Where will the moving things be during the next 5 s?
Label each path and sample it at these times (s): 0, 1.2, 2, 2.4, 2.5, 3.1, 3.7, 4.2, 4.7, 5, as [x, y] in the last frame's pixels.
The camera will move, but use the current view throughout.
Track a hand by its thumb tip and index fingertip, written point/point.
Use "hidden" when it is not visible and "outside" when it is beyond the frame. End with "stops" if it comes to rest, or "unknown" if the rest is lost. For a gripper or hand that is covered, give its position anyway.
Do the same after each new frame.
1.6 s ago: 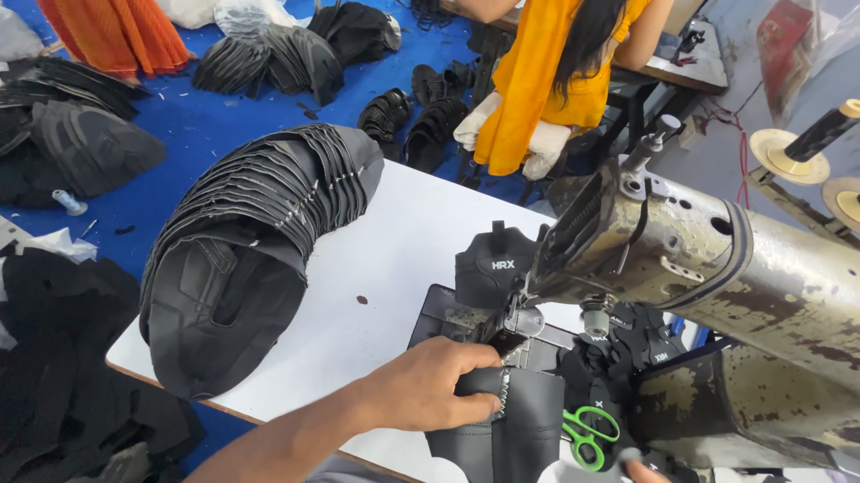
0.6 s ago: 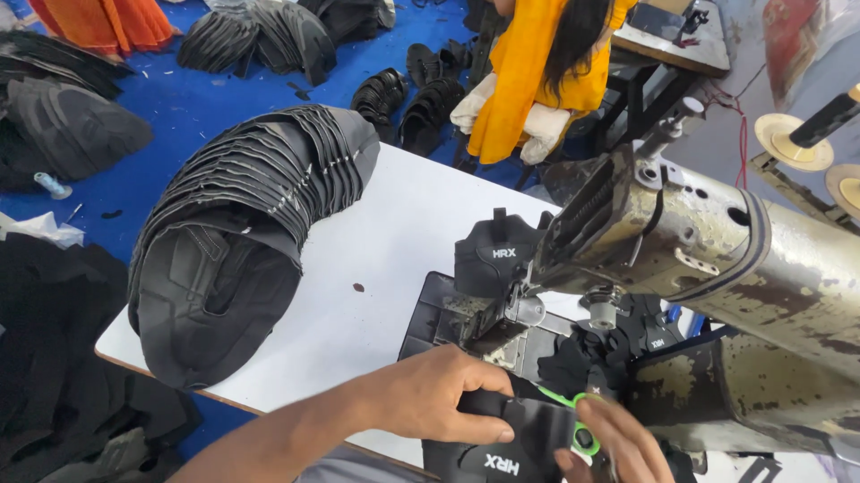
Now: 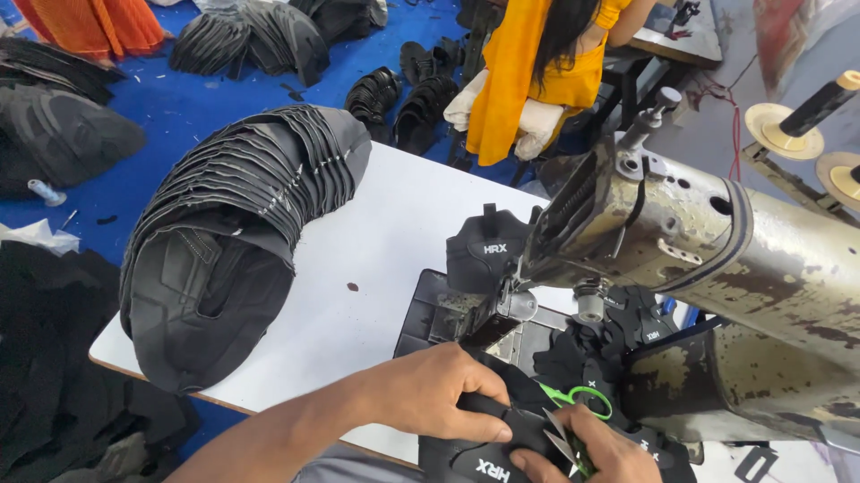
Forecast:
black HRX shoe upper with loose strap: [490, 429] [496, 420] [491, 410] [486, 384] [487, 371] [474, 330] [478, 327] [477, 325] stops
small green-handled thread snips: [568, 445] [565, 407] [564, 383] [558, 363] [559, 349] [543, 301] hidden hidden hidden hidden
left hand: [499, 440]/[493, 427] [508, 396]/[497, 389] [499, 381]/[492, 369] [491, 355]/[486, 349] [489, 339]/[485, 333] [480, 296]/[476, 299] [482, 294]/[482, 292] [476, 308]/[480, 306] [473, 303]/[477, 301] [475, 292]/[479, 288]
right hand: [525, 461]/[555, 428] [522, 418]/[547, 391] [509, 401]/[555, 378] [505, 383]/[544, 359] [501, 363]/[540, 335] [501, 331]/[511, 302] [497, 317]/[519, 280] [507, 317]/[518, 292] [503, 317]/[514, 288] [508, 318]/[520, 299]

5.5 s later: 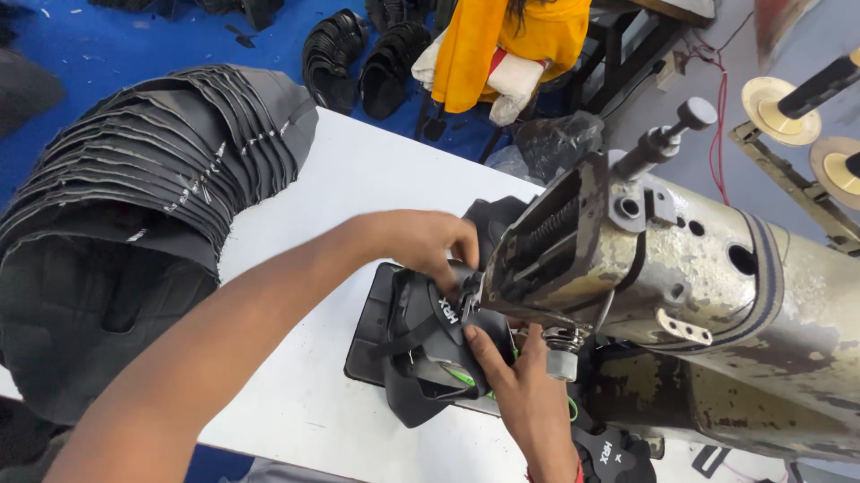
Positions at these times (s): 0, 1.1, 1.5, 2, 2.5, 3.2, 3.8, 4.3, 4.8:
black HRX shoe upper with loose strap: [441, 342] [443, 346] [443, 338] [450, 333] [452, 345] [454, 350] [457, 349] [449, 360] [442, 357]
black HRX shoe upper: [494, 221] [494, 221] [494, 221] [494, 221] [494, 221] [494, 221] [494, 221] [494, 221] [447, 251]
small green-handled thread snips: hidden [516, 354] [516, 347] hidden hidden hidden hidden hidden [524, 430]
left hand: [447, 305]/[462, 283] [453, 322]/[459, 279] [455, 315]/[466, 277] [458, 310]/[454, 270] [453, 313]/[441, 279] [452, 326]/[432, 280] [439, 336]/[423, 288] [448, 305]/[441, 284] [424, 282]/[402, 288]
right hand: [490, 351]/[496, 325] [488, 345]/[503, 324] [487, 339]/[504, 321] [498, 314]/[498, 301] [491, 312]/[489, 289] [493, 307]/[485, 280] [510, 303]/[513, 313] [519, 315]/[518, 314] [498, 423]/[533, 391]

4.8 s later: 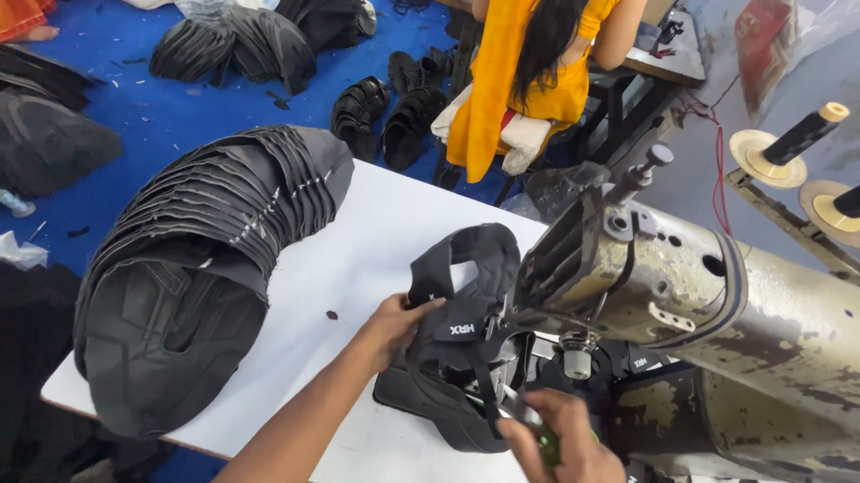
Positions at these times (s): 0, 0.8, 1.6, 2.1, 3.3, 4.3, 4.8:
black HRX shoe upper with loose strap: [457, 369] [427, 365] [435, 357] [462, 384] [477, 376] stops
black HRX shoe upper: [464, 262] [416, 241] [446, 196] [421, 154] hidden hidden hidden
small green-handled thread snips: [533, 427] hidden hidden [534, 390] [541, 363] stops
left hand: [441, 298]/[420, 306] [407, 276]/[386, 262] [405, 238]/[384, 194] [465, 327]/[468, 309] [460, 363]/[465, 326] [471, 338]/[463, 330] [465, 342]/[462, 327]
right hand: [510, 419]/[541, 392] [427, 310]/[461, 313] [425, 326]/[458, 321] [518, 371]/[527, 351] [510, 363]/[507, 360] [506, 354]/[511, 358] [505, 350]/[510, 355]

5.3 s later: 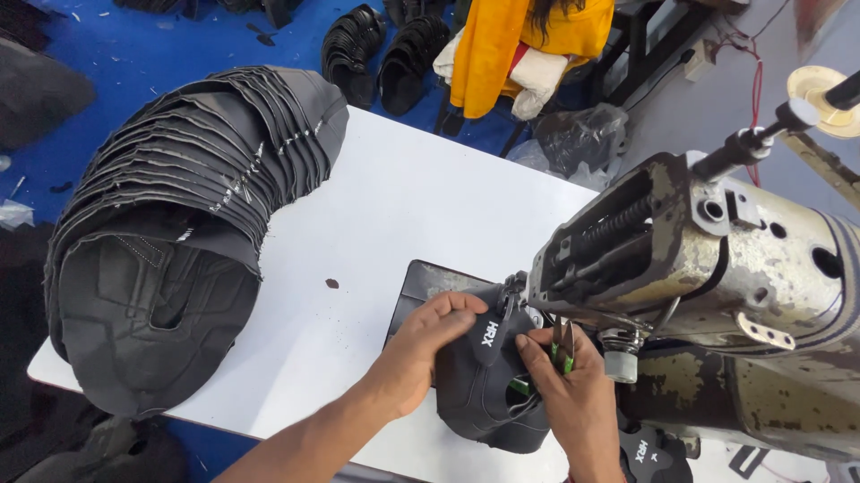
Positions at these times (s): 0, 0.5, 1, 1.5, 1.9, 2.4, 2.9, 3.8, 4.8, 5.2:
black HRX shoe upper with loose strap: [490, 369] [492, 372] [492, 374] [477, 366] [484, 367] [491, 368] [488, 355] [483, 355] [489, 339] [489, 328]
small green-handled thread snips: [563, 350] [571, 352] [580, 354] [562, 359] [570, 356] [570, 344] [546, 422] [529, 397] [531, 414] [533, 397]
left hand: [474, 322]/[483, 311] [491, 336]/[484, 313] [488, 332]/[487, 315] [482, 335]/[482, 310] [488, 336]/[484, 308] [492, 325]/[484, 300] [489, 334]/[490, 313] [492, 337]/[490, 306] [496, 325]/[495, 280] [497, 318]/[497, 271]
right hand: [525, 341]/[529, 346] [578, 337]/[556, 337] [534, 345]/[529, 340] [518, 348]/[528, 329] [525, 345]/[532, 317] [533, 335]/[531, 325] [509, 398]/[532, 353] [509, 381]/[522, 324] [507, 380]/[522, 350] [511, 366]/[522, 335]

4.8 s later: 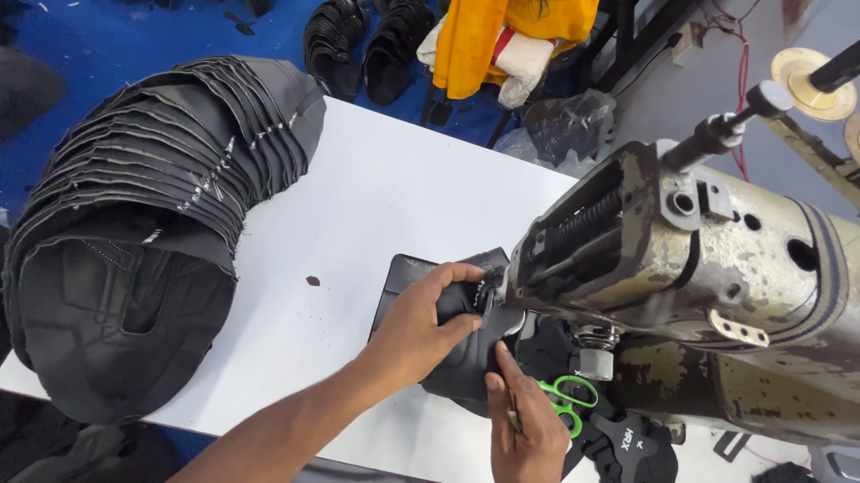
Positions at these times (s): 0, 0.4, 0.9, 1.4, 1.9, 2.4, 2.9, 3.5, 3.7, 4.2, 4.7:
black HRX shoe upper with loose strap: [470, 338] [470, 326] [467, 322] [470, 313] [470, 324] [465, 320] [458, 322] [467, 316] [467, 314] [475, 306] [475, 279]
small green-handled thread snips: [513, 413] [515, 396] [528, 382] [521, 387] [513, 391] [506, 395] [493, 385] [515, 355] [521, 343] [523, 342] [506, 349]
left hand: [477, 324]/[475, 277] [477, 317]/[476, 268] [469, 309]/[468, 264] [469, 303]/[476, 259] [500, 258]/[504, 241] [472, 289]/[462, 263] [451, 324]/[458, 297] [461, 328]/[459, 291] [459, 336]/[458, 292] [465, 319]/[468, 271] [471, 285]/[494, 248]
right hand: [489, 379]/[504, 348] [493, 365]/[504, 332] [503, 354]/[509, 323] [503, 349]/[511, 317] [514, 342]/[515, 315] [510, 377]/[501, 333] [503, 367]/[493, 327] [514, 335]/[503, 300] [519, 332]/[509, 302] [522, 323]/[513, 298] [536, 339]/[529, 309]

